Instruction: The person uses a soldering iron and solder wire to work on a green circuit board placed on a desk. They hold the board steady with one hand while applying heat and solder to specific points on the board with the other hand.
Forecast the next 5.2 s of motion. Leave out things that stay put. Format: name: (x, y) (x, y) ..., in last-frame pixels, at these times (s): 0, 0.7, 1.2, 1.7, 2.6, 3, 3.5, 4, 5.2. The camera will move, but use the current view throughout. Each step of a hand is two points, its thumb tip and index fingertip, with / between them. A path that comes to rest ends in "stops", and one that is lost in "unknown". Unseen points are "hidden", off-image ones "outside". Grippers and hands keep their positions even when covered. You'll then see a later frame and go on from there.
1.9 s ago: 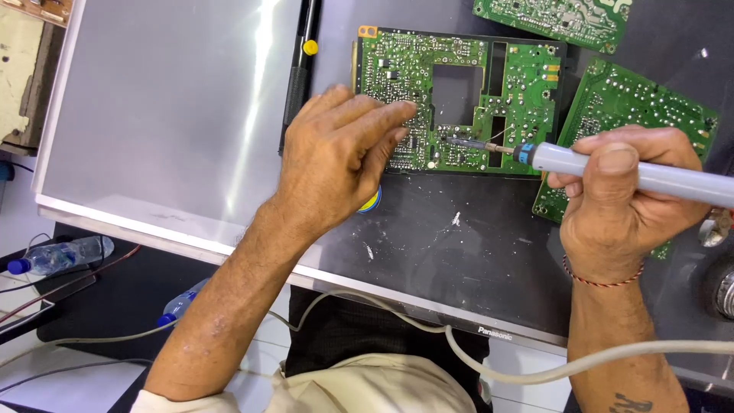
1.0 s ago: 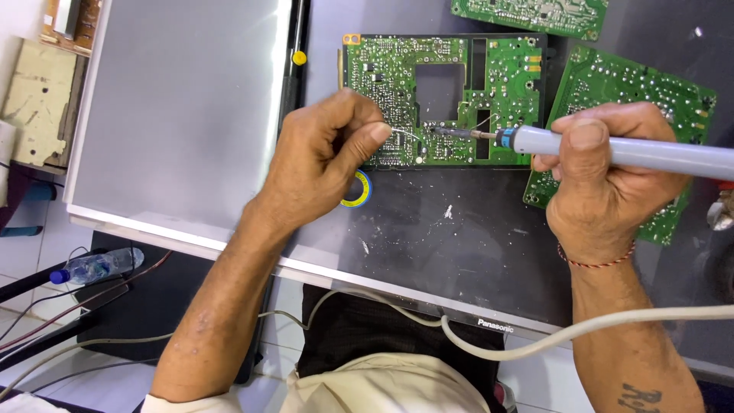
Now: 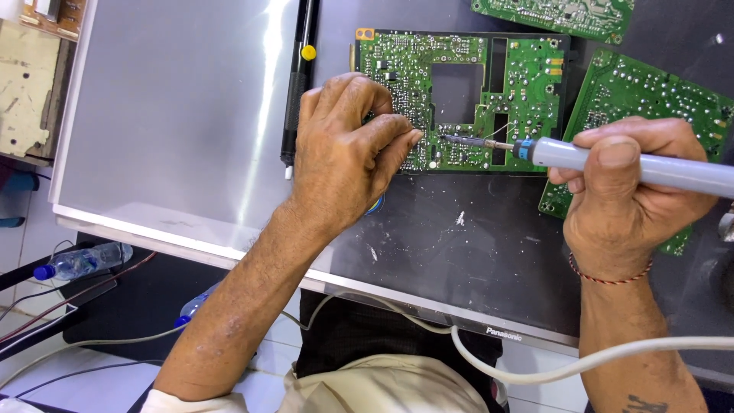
grey soldering iron: (594, 162) (593, 160) (592, 160) (595, 159) (594, 160) (602, 159) (593, 159) (592, 158) (581, 138)
right hand: (613, 144)/(603, 149) (610, 145)/(599, 147) (610, 145)/(603, 148) (613, 144)/(597, 145) (610, 149)/(593, 145) (626, 143)/(612, 147) (609, 146)/(596, 144) (609, 144)/(594, 144) (603, 117)/(593, 120)

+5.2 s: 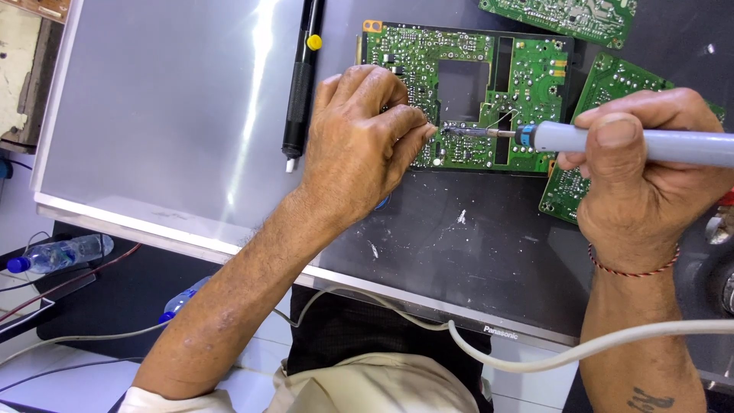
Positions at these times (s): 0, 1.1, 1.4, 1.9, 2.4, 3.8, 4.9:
grey soldering iron: (591, 140) (626, 145) (621, 156) (638, 158) (638, 158) (610, 164) (605, 173)
piece of solder wire: (440, 127) (438, 134) (426, 122) (432, 140) (446, 148) (455, 138) (452, 136)
left hand: (435, 126)/(418, 126) (432, 132)/(415, 126) (418, 125)/(413, 123) (423, 143)/(410, 143) (444, 147)/(422, 140) (453, 128)/(437, 132) (449, 129)/(432, 129)
right hand: (616, 120)/(601, 122) (703, 125)/(659, 137) (672, 138)/(642, 147) (700, 138)/(662, 149) (685, 131)/(648, 145) (639, 145)/(619, 150) (637, 161)/(627, 157)

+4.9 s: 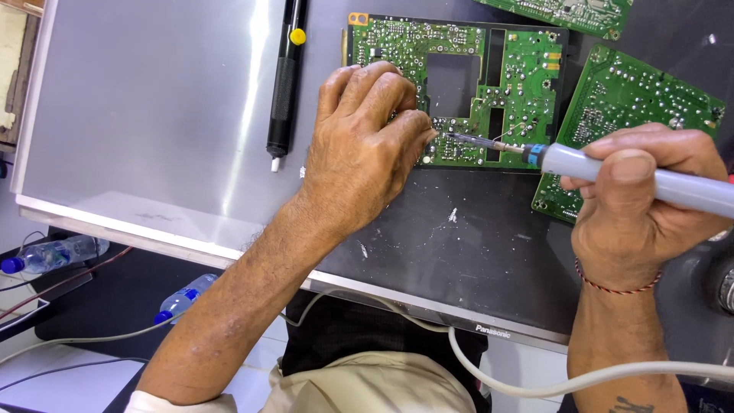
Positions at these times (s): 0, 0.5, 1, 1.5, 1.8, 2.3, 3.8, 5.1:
grey soldering iron: (596, 171) (599, 171) (623, 165) (626, 158) (618, 162) (621, 161) (613, 161) (613, 166)
left hand: (437, 126)/(419, 126) (435, 122)/(419, 124) (443, 135)/(427, 132) (422, 129)/(437, 131) (434, 126)/(425, 130) (438, 121)/(426, 132) (444, 122)/(430, 131) (445, 124)/(432, 133)
right hand: (628, 159)/(620, 154) (635, 159)/(619, 156) (695, 139)/(657, 149) (698, 134)/(658, 143) (674, 140)/(644, 150) (673, 142)/(645, 150) (653, 141)/(622, 144) (645, 149)/(625, 149)

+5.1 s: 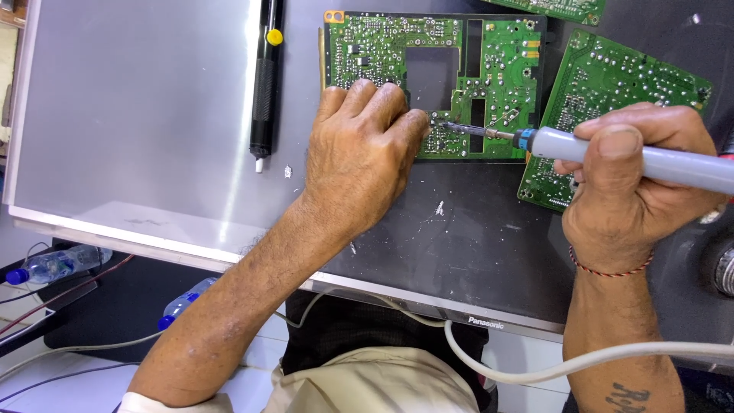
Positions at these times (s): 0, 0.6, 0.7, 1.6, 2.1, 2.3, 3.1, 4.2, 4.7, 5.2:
right hand: (619, 133)/(603, 135) (619, 133)/(603, 135) (620, 133)/(603, 133) (665, 133)/(635, 137) (632, 129)/(607, 136) (632, 129)/(604, 137) (632, 130)/(612, 136) (628, 126)/(604, 134) (625, 129)/(605, 136) (634, 125)/(611, 136)

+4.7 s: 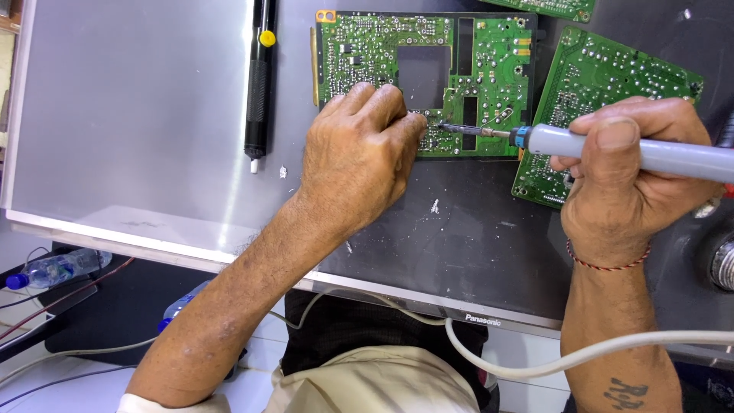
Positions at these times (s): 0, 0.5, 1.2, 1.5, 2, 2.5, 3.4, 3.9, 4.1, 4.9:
left hand: (416, 122)/(413, 128) (419, 118)/(405, 136) (416, 120)/(411, 131) (420, 119)/(414, 125) (419, 120)/(410, 126) (422, 119)/(410, 124) (406, 121)/(401, 123) stops
right hand: (613, 123)/(596, 131) (622, 119)/(601, 131) (616, 121)/(596, 131) (617, 119)/(598, 131) (604, 131)/(591, 133) (602, 129)/(592, 130) (610, 124)/(600, 132) (611, 128)/(600, 132) (611, 126)/(599, 133) (652, 123)/(628, 129)

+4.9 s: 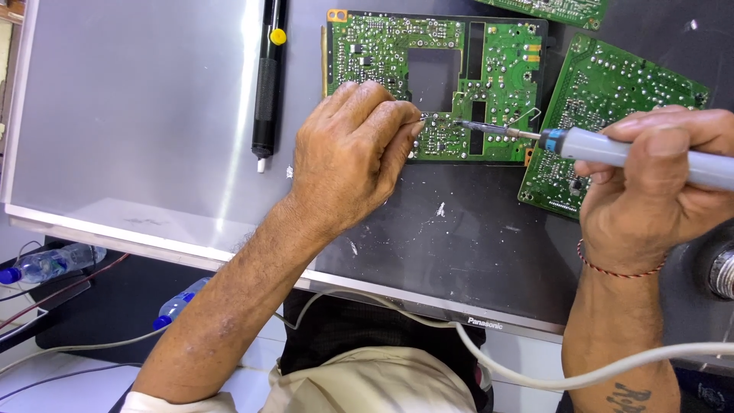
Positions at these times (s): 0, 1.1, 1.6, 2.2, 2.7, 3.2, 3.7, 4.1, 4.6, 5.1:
grey soldering iron: (608, 151) (654, 123) (697, 121) (730, 142) outside (720, 127) (665, 158) (659, 159) (651, 161) (642, 164)
piece of solder wire: (428, 120) hidden hidden (453, 199) (462, 252) (490, 113) (479, 131) (482, 138) stops
green circuit board with rectangular cutouts: (435, 87) (435, 87) (436, 90) (428, 119) stops
left hand: (415, 119)/(409, 122) (422, 135)/(420, 137) (424, 149)/(436, 146) (435, 193)/(434, 189) (449, 251)/(445, 241) (471, 117)/(476, 118) (461, 138)/(461, 129) (468, 139)/(466, 130) (450, 133)/(453, 140) (454, 140)/(456, 144)
right hand: (665, 133)/(638, 137) (712, 89)/(669, 114) outside/(701, 107) outside outside outside (731, 125)/(699, 145) (726, 130)/(689, 146) (706, 134)/(676, 149) (698, 136)/(673, 153)

